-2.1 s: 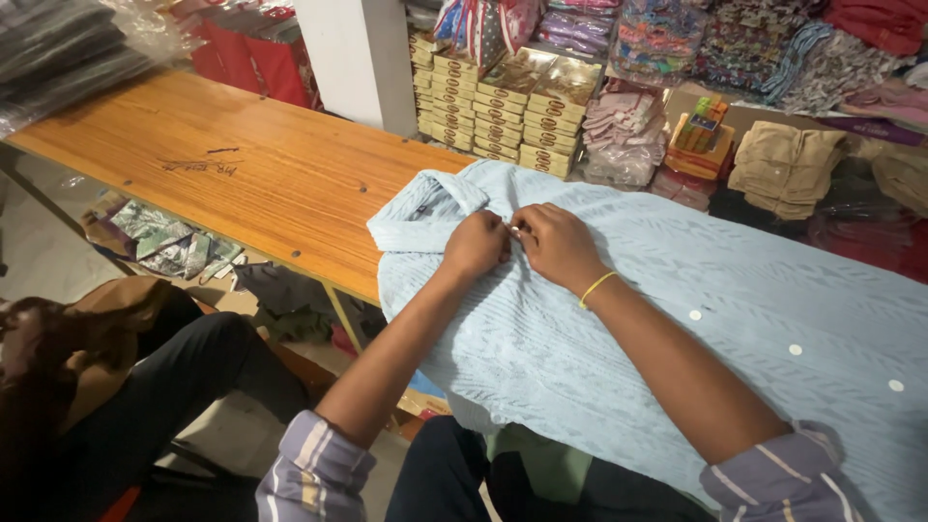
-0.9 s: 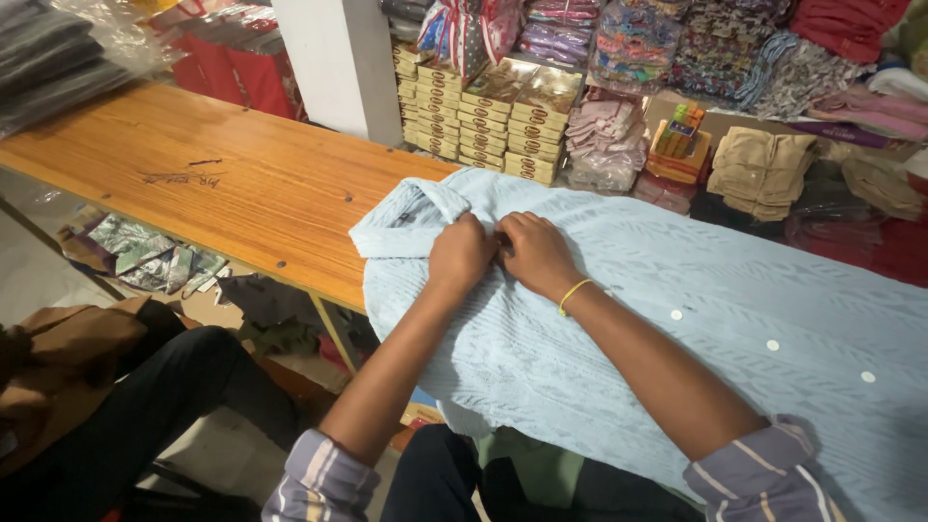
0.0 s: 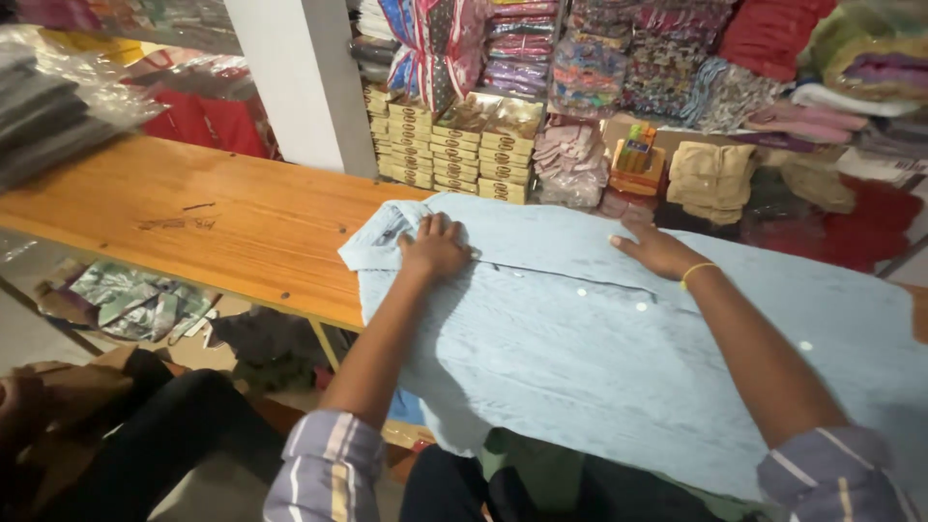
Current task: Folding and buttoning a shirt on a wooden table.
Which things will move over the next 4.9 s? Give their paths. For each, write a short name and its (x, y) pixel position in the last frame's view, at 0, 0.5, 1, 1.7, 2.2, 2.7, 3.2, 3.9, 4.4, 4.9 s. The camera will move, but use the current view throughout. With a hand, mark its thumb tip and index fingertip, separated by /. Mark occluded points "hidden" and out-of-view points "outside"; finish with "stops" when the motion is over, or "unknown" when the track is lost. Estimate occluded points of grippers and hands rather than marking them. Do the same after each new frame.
light blue button-up shirt: (631, 331) (621, 314) (625, 321) (644, 317) (643, 321) stops
left hand: (473, 247)/(456, 223) (457, 236)/(447, 213) (459, 233)/(452, 210) (524, 262)/(505, 265) (520, 264)/(509, 257) (531, 256)/(514, 264) (523, 254)/(523, 270) (524, 252)/(525, 266) (527, 249)/(521, 268) (517, 252)/(513, 266)
right hand: (612, 244)/(628, 219) (529, 266)/(527, 254) (524, 259)/(523, 259) (538, 255)/(534, 256) (541, 250)/(537, 251) (542, 241)/(540, 245) (539, 246)/(539, 251) (535, 253)/(532, 252) (532, 261)/(531, 253) (536, 268)/(538, 256)

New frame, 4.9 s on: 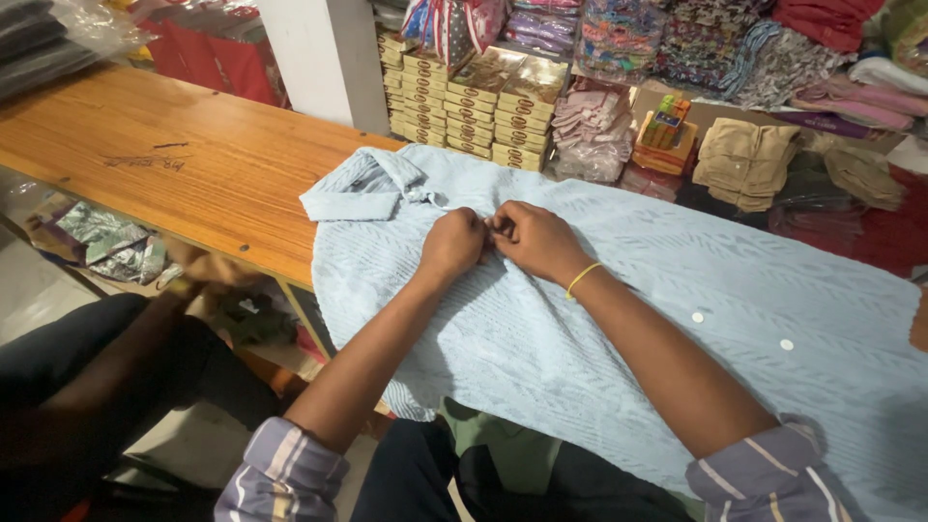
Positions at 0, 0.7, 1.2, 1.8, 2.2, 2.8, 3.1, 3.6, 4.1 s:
right hand: (496, 241)/(499, 228) (501, 225)/(504, 225) (502, 217)/(503, 216) (501, 229)/(500, 221) (496, 233)/(499, 226) (498, 225)/(501, 222) stops

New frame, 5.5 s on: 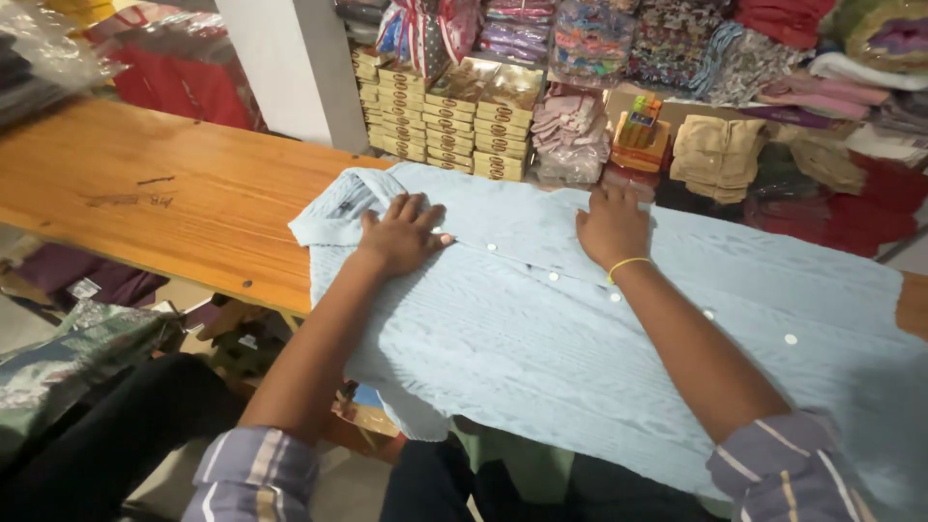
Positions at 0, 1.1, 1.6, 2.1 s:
light blue button-up shirt: (606, 316) (595, 305) stops
right hand: (582, 216)/(598, 195) (618, 240)/(617, 219) stops

